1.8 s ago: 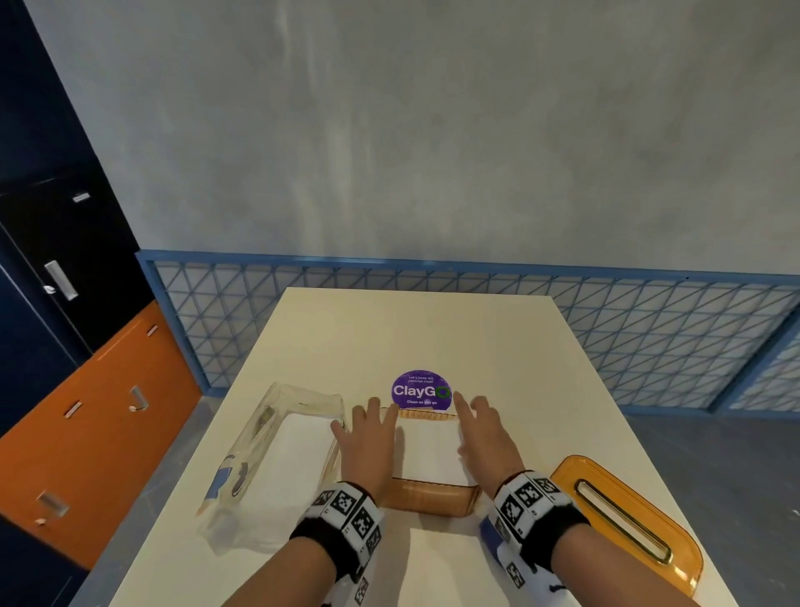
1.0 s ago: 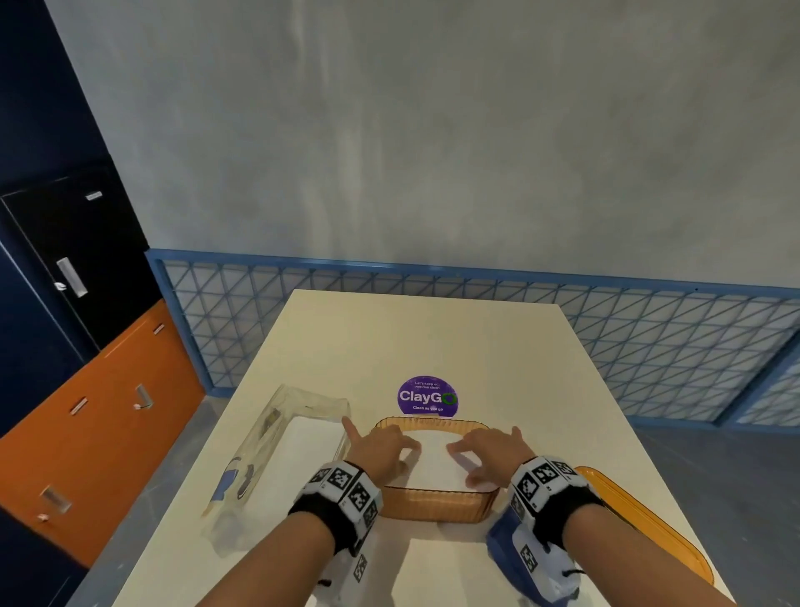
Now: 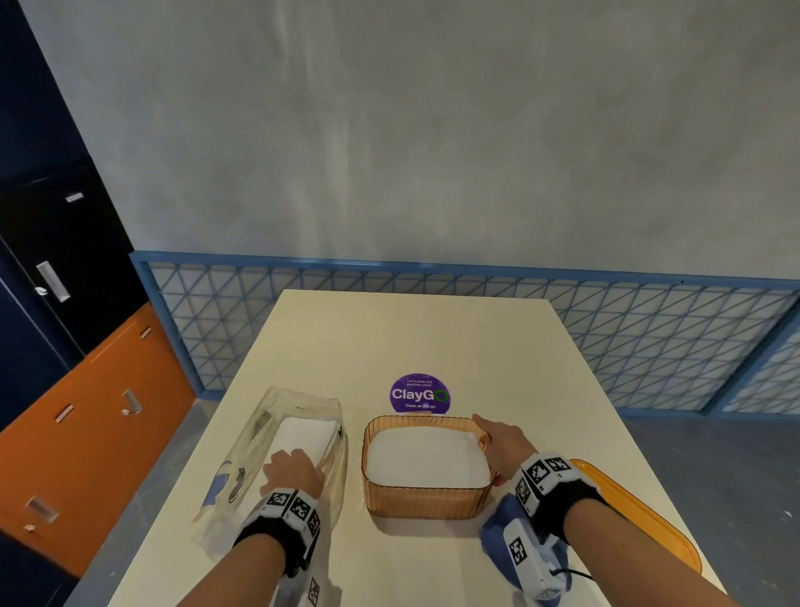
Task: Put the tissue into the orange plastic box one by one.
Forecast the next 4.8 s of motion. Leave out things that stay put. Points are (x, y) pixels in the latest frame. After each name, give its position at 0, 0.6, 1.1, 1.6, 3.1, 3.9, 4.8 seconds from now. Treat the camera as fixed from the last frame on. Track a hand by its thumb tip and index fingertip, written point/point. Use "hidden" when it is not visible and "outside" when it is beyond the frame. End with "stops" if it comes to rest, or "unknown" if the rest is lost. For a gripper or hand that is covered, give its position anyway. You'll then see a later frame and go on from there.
white folded tissue: (300, 447) (328, 362) (437, 404) (425, 392) (429, 440) (433, 459) (425, 465)
left hand: (315, 467)/(297, 457) (303, 405)/(311, 370) (397, 450)/(428, 415) (381, 401)/(372, 376) (373, 426)/(373, 408) (399, 438)/(402, 401) (342, 415)/(346, 404)
right hand: (490, 441)/(477, 409) (452, 394)/(448, 403) (437, 400)/(436, 388) (465, 368)/(461, 358) (478, 433)/(469, 419) (468, 445)/(462, 404) (472, 426)/(462, 405)

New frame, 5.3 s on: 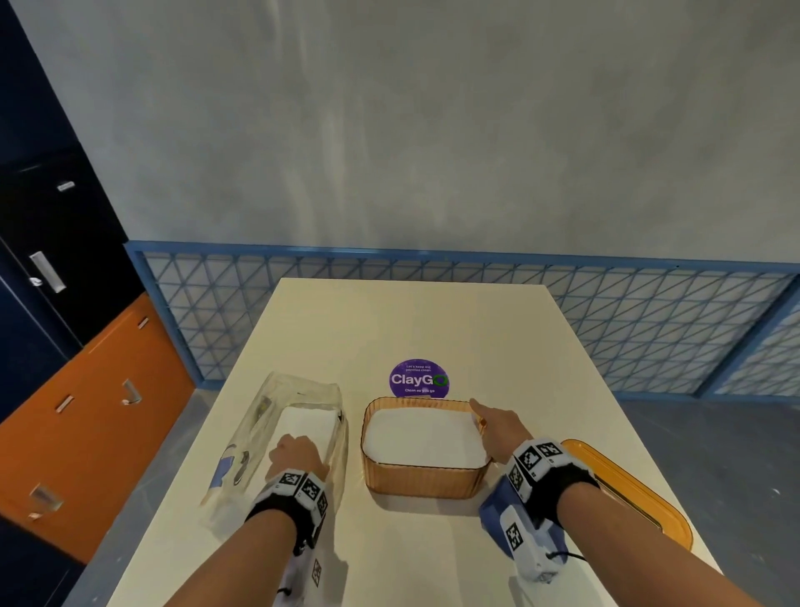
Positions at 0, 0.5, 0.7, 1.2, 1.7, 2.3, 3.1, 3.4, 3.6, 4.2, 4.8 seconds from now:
white folded tissue: (301, 436) (300, 426) (306, 385) (425, 382) (421, 417) (429, 433) (425, 438) stops
white folded tissue: hidden hidden hidden (292, 452) (292, 452) (292, 452) (292, 452) (299, 442) (303, 436) (301, 432) (306, 384)
left hand: (324, 458)/(300, 448) (304, 442)/(301, 431) (290, 419)/(293, 406) (415, 424)/(402, 373) (369, 405)/(373, 378) (371, 422)/(362, 377) (388, 445)/(413, 414) (338, 402)/(342, 386) (313, 449)/(293, 439) (313, 462)/(296, 442) (293, 412)/(289, 410)
right hand: (487, 429)/(479, 391) (484, 428)/(474, 391) (470, 391)/(463, 377) (428, 362)/(428, 354) (446, 402)/(446, 392) (464, 430)/(470, 410) (452, 456)/(433, 419) (466, 407)/(457, 389) (482, 425)/(475, 390) (489, 432)/(482, 391) (464, 382)/(458, 370)

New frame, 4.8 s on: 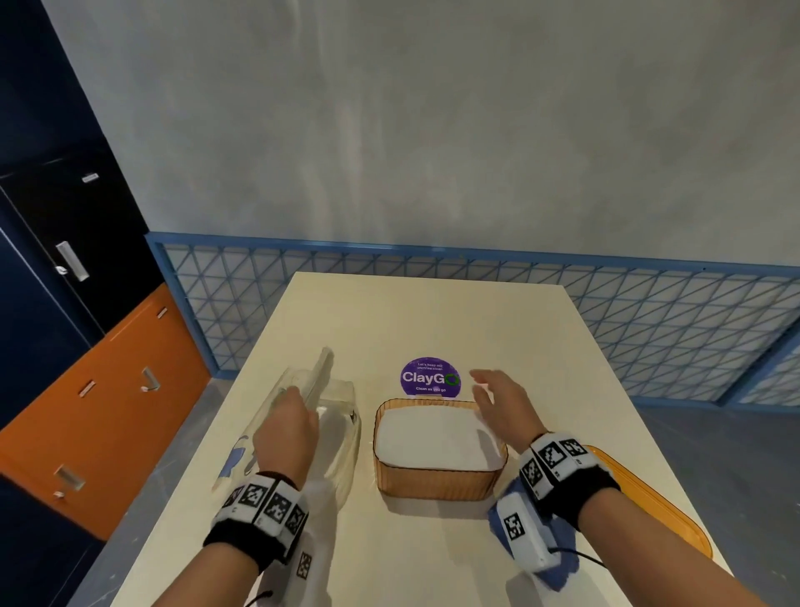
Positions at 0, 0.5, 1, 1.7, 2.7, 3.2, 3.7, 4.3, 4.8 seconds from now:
white folded tissue: (316, 380) (412, 384) (434, 379) (443, 413) (441, 432) (444, 435) (437, 439) stops
white folded tissue: hidden (305, 449) (305, 449) (305, 449) (305, 449) (305, 449) (305, 449) (310, 437) (313, 431)
left hand: (304, 407)/(300, 405) (413, 433)/(404, 406) (384, 383)/(370, 339) (390, 414)/(382, 368) (384, 425)/(378, 378) (421, 441)/(439, 411) (396, 460)/(428, 423) (353, 405)/(359, 392) (335, 460)/(320, 445)
right hand: (476, 383)/(470, 371) (435, 367)/(429, 359) (467, 374)/(462, 357) (474, 418)/(474, 396) (479, 430)/(489, 412) (467, 438)/(457, 393) (482, 462)/(450, 422) (476, 420)/(464, 404) (490, 428)/(491, 397)

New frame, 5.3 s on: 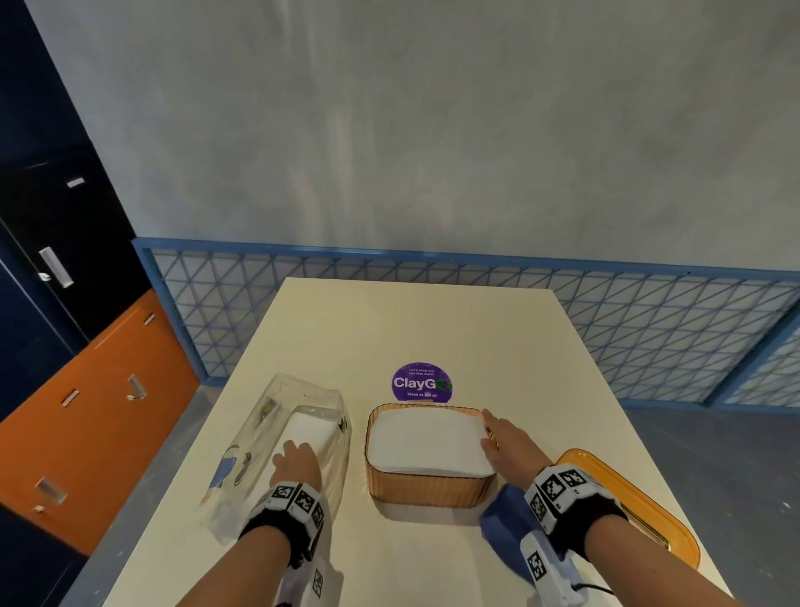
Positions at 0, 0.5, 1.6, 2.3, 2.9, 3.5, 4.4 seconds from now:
white folded tissue: (304, 437) (305, 433) (431, 375) (437, 436) (435, 431) (436, 439) (441, 445)
left hand: (305, 462)/(304, 449) (291, 437)/(289, 427) (381, 379)/(356, 338) (382, 419)/(377, 372) (422, 461)/(428, 440) (429, 455)/(432, 442) (418, 441)/(415, 439)
right hand: (483, 434)/(485, 404) (483, 424)/(487, 393) (460, 365)/(454, 357) (471, 425)/(473, 405) (442, 464)/(435, 429) (446, 471)/(436, 437) (451, 453)/(441, 448)

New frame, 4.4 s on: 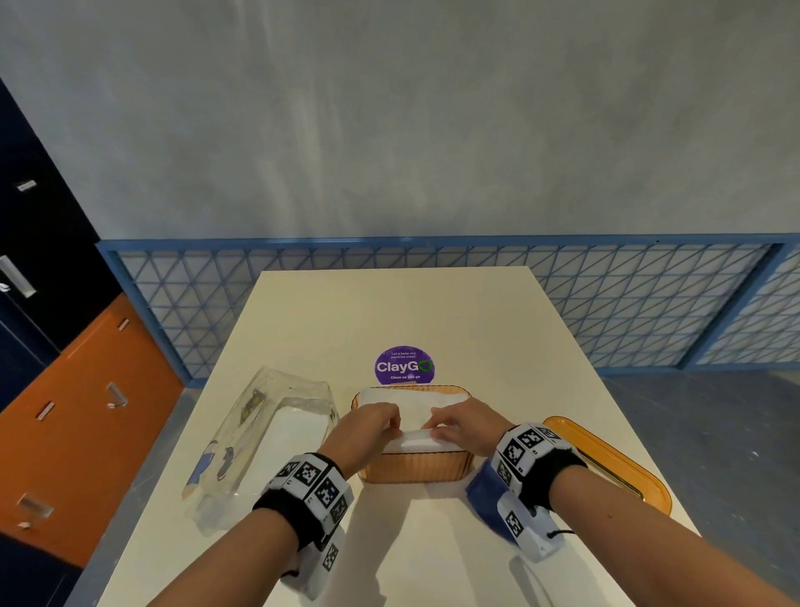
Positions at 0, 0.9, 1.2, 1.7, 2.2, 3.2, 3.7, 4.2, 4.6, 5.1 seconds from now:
left hand: (401, 421)/(399, 420) (361, 386)/(361, 385) (365, 381)/(365, 382) (383, 428)/(377, 397) (381, 438)/(376, 383) (360, 387)/(357, 385) (363, 386)/(357, 383) (373, 390)/(374, 393) (371, 384)/(374, 376) (376, 444)/(399, 378)
right hand: (433, 430)/(424, 426) (427, 435)/(422, 433) (426, 436)/(421, 433) (433, 432)/(421, 422) (426, 436)/(403, 423) (425, 437)/(403, 426) (426, 438)/(404, 425) (426, 438)/(403, 425) (427, 437)/(403, 424) (437, 439)/(417, 397)

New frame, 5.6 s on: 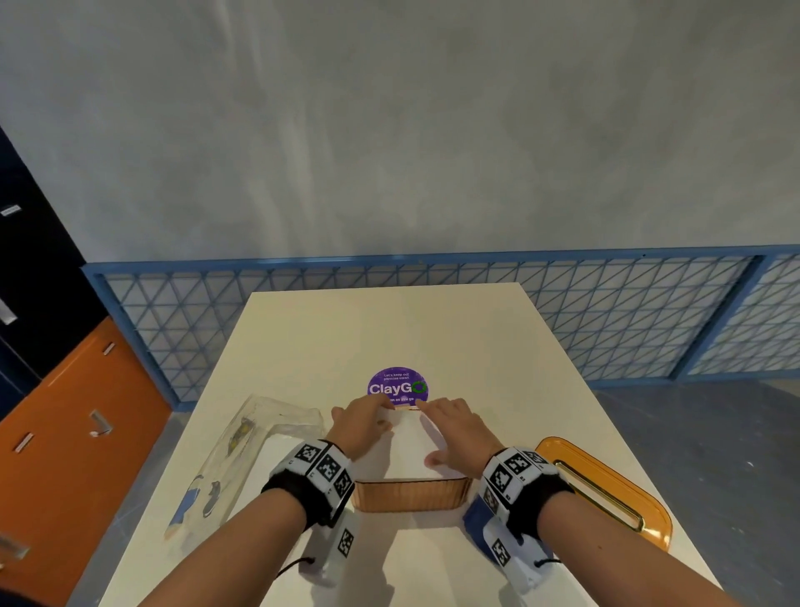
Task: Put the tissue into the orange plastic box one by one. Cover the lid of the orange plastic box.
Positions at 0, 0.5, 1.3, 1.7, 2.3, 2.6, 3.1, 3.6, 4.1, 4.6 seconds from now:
white folded tissue: (409, 444) (406, 448) (411, 443) (409, 440) (407, 441) (408, 441) (411, 442) (412, 440) (384, 447) hidden
orange slotted plastic lid: (605, 493) (605, 493) (605, 493) (605, 493) (605, 493) (605, 493) (605, 499) (590, 497) (437, 433) (408, 440)
left hand: (388, 418)/(392, 404) (379, 438)/(383, 441) (369, 448)/(376, 427) (383, 468)/(401, 439) (398, 466)/(413, 441) (395, 463)/(418, 439) (398, 460)/(420, 440) (397, 462)/(419, 443) (406, 465)/(415, 447) (345, 445)/(345, 427)
right hand: (424, 456)/(417, 397) (439, 434)/(433, 432) (446, 442)/(446, 418) (458, 458)/(433, 446) (433, 461)/(427, 440) (448, 458)/(429, 441) (558, 499)/(565, 443) (564, 528)/(571, 446) (439, 479)/(425, 377) (418, 487)/(394, 393)

